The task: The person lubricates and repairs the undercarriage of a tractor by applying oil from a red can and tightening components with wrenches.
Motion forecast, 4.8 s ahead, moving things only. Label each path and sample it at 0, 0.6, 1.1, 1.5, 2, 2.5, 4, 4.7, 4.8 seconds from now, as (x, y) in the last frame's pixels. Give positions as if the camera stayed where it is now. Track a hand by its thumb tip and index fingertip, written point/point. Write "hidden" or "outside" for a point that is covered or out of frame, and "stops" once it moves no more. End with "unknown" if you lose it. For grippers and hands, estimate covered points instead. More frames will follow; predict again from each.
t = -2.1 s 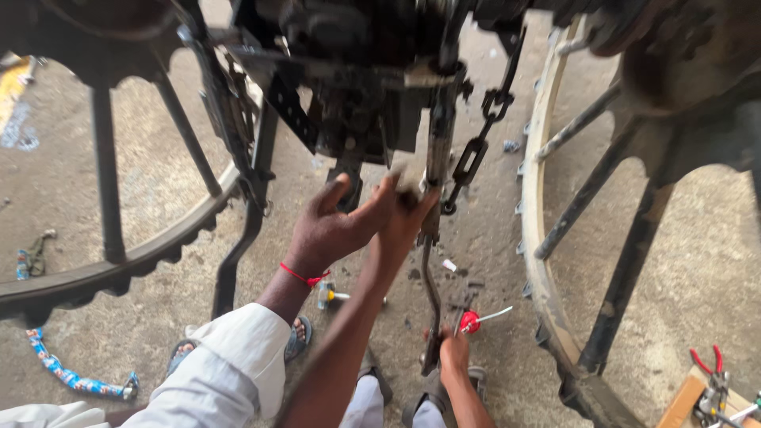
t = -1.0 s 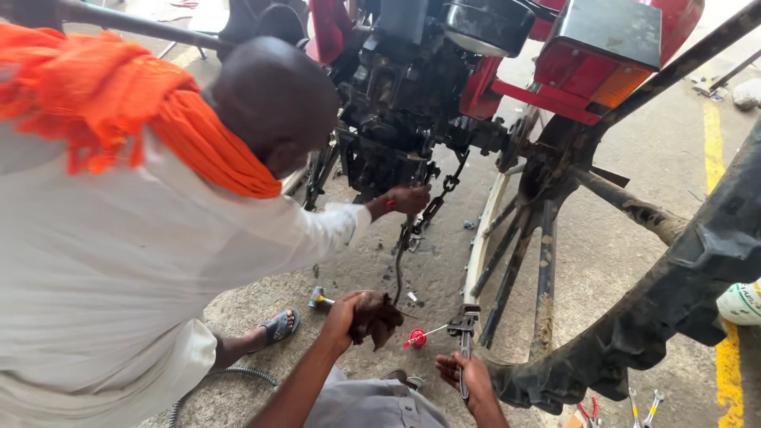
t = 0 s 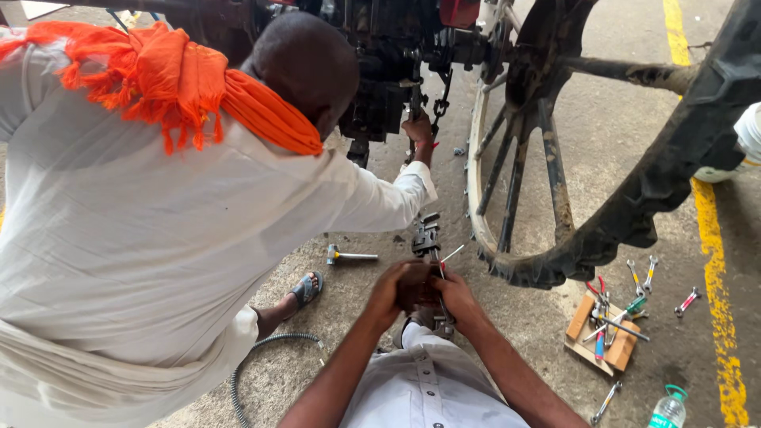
steel pipe wrench: (433, 259) (454, 287) (504, 310) (487, 292) (445, 278) (446, 291) (409, 305) (413, 313) (415, 313)
dark brown rag: (416, 287) (382, 316) (344, 330) (412, 308) (440, 316) (440, 320) (425, 312) (427, 326) (428, 324)
left hand: (404, 266)/(418, 261) (371, 294)/(384, 291) (335, 310)/(349, 314) (401, 280)/(427, 288) (441, 296)/(446, 283) (438, 302)/(445, 296) (421, 289)/(431, 296) (427, 297)/(434, 304) (427, 297)/(434, 304)
right hand: (433, 278)/(423, 275) (452, 299)/(445, 303) (496, 316)/(485, 318) (479, 297)/(471, 302) (450, 293)/(440, 291) (449, 308)/(435, 300) (426, 328)/(422, 320) (435, 307)/(430, 302) (436, 306)/(430, 302)

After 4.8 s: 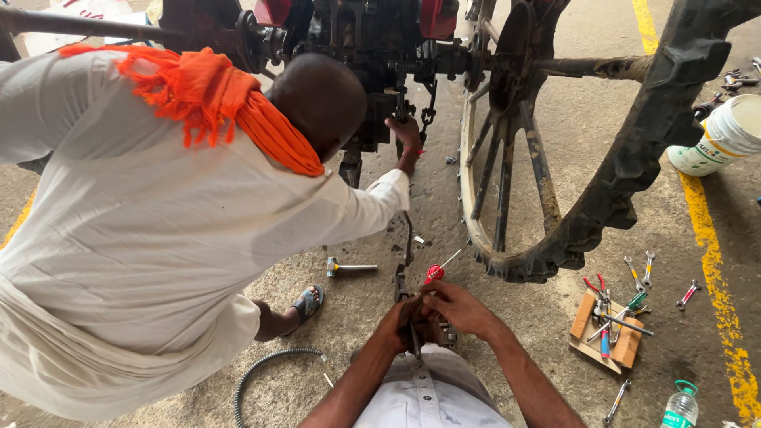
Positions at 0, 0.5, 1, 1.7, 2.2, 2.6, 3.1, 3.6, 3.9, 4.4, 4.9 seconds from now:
steel pipe wrench: (407, 309) (414, 284) (453, 223) (481, 160) (449, 129) (451, 165) (452, 184) (448, 203) (448, 208) (440, 145) (442, 124)
dark brown rag: (421, 321) (435, 295) (418, 265) (434, 237) (399, 201) (388, 212) (389, 281) (387, 286) (411, 276) (367, 209) (355, 170)
bent metal hitch link arm: (405, 215) (405, 215) (405, 215) (405, 215) (399, 215) (394, 214) (389, 214) (396, 200) (406, 201) (400, 198) (400, 198)
left hand: (419, 295)/(426, 301) (422, 276)/(435, 285) (424, 233)/(428, 242) (429, 237)/(424, 235) (389, 112)/(393, 117) (378, 140)/(402, 127) (397, 307)/(400, 303) (383, 275)/(385, 272) (405, 261)/(413, 262) (364, 203)/(365, 208) (357, 179)/(357, 164)
right hand: (426, 298)/(421, 297) (439, 306)/(431, 335) (465, 246)/(465, 252) (481, 176)/(484, 187) (450, 145)/(454, 157) (451, 179)/(456, 190) (453, 201)/(457, 215) (457, 223)/(460, 235) (456, 224)/(459, 238) (446, 163)/(453, 173) (451, 138)/(464, 143)

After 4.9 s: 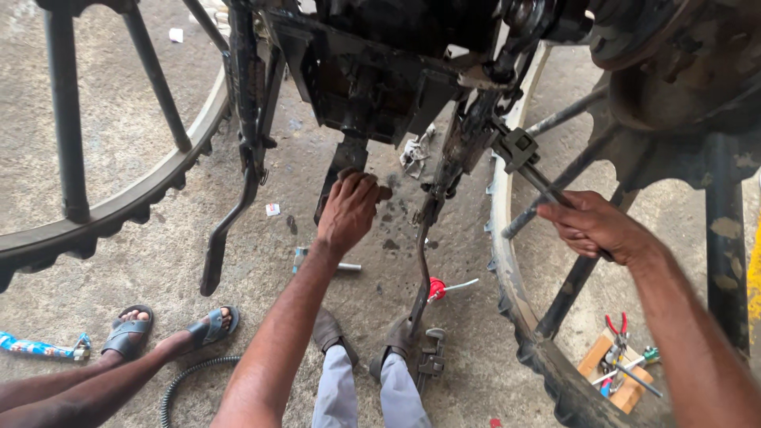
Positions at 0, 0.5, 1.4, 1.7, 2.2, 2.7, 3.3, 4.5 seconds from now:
steel pipe wrench: (535, 176) (531, 164) (522, 115) (520, 130) (522, 175) (438, 174) (522, 221) (515, 261)
dark brown rag: (373, 191) (371, 192) (370, 191) (369, 189) (371, 184) (384, 175) (379, 188) (552, 218)
left hand: (373, 205)/(379, 184) (372, 203)/(375, 184) (369, 204)/(377, 187) (368, 202)/(376, 185) (371, 202)/(385, 190) (379, 207)/(382, 173) (372, 191)/(374, 172) (556, 202)/(557, 198)
right hand: (543, 210)/(559, 220) (552, 190)/(555, 178) (540, 117)/(544, 108) (533, 134)/(537, 130) (534, 203)/(547, 208) (403, 179)/(395, 184) (501, 232)/(493, 239) (497, 271)/(499, 280)

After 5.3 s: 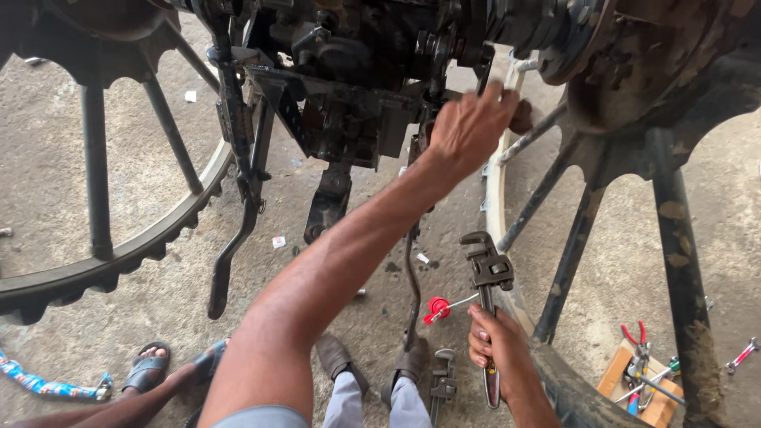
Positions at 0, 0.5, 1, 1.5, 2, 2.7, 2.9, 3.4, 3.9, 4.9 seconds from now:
steel pipe wrench: (487, 300) (479, 301) (463, 289) (476, 217) (489, 199) (384, 181) (379, 181) (508, 214) (489, 157) (433, 211)
dark brown rag: (516, 114) (372, 116) (428, 158) (366, 219) (345, 221) (362, 240) (357, 234) (342, 218) stops
left hand: (484, 107)/(499, 87) (378, 106)/(389, 85) (417, 147)/(416, 79) (362, 221)/(367, 207) (360, 241)/(365, 236) (358, 248)/(360, 224) (357, 242)/(356, 217) (360, 244)/(360, 237) stops
right hand: (477, 305)/(473, 314) (468, 309)/(466, 318) (454, 297)/(452, 308) (469, 220)/(462, 233) (491, 208)/(494, 226) (357, 173)/(359, 173) (350, 175)/(349, 174) (499, 236)/(496, 236) (486, 168)/(491, 161) (422, 219)/(426, 232)

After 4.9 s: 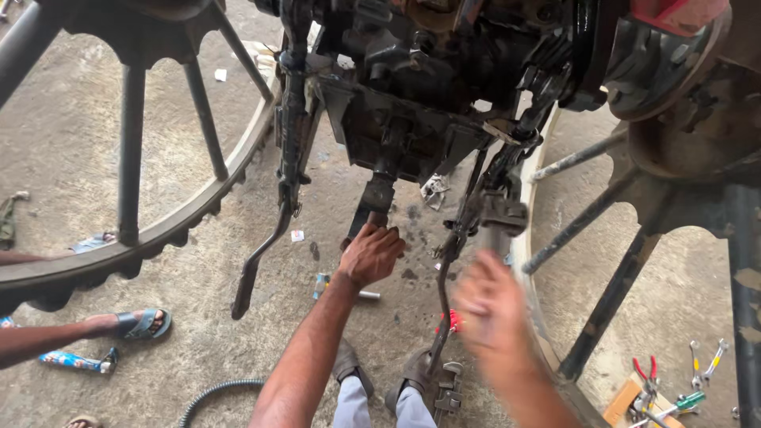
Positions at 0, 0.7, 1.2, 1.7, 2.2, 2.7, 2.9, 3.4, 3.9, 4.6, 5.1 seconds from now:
steel pipe wrench: (496, 244) (473, 234) (475, 236) (479, 239) (537, 237) (545, 158) (540, 173) (516, 259) (490, 272) (520, 239) (527, 234)
dark brown rag: (383, 227) (420, 220) (400, 225) (378, 230) (378, 230) (381, 233) (381, 232) (380, 233) (380, 228) stops
left hand: (395, 256)/(397, 252) (430, 264)/(436, 238) (430, 293)/(435, 266) (394, 256)/(395, 252) (393, 251)/(393, 249) (394, 259)/(395, 253) (396, 258)/(396, 255) (393, 258)/(396, 252) (393, 257)/(395, 251) stops
right hand: (482, 250)/(485, 264) (423, 199)/(418, 212) (414, 208)/(409, 220) (467, 240)/(462, 249) (511, 250)/(530, 260) (554, 165)/(545, 149) (538, 187)/(553, 188) (503, 267)/(503, 271) (492, 278)/(470, 283) (514, 252)/(518, 266) (517, 259)/(530, 260)

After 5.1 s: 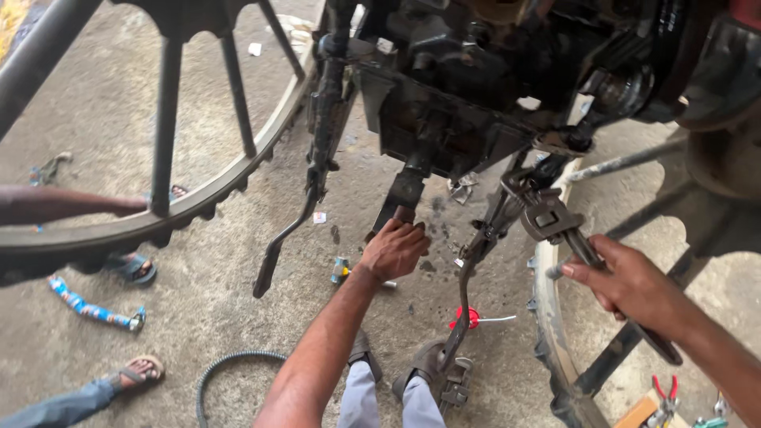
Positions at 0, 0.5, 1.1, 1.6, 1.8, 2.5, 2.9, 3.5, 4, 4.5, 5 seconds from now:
steel pipe wrench: (575, 241) (584, 222) (584, 185) (586, 197) (573, 233) (488, 424) outside outside outside outside outside
dark brown rag: (409, 222) (407, 223) (406, 225) (406, 224) (405, 224) (407, 222) (359, 356) outside outside outside outside
left hand: (425, 251)/(424, 244) (419, 253)/(420, 248) (418, 251)/(421, 249) (418, 253)/(421, 247) (416, 250)/(420, 245) (420, 248)/(423, 245) (373, 333)/(372, 329) outside outside outside outside
right hand: (563, 268)/(575, 269) (600, 244)/(606, 235) (593, 176)/(595, 155) (606, 191)/(608, 186) (589, 230)/(599, 241) (481, 416)/outside outside outside outside outside outside

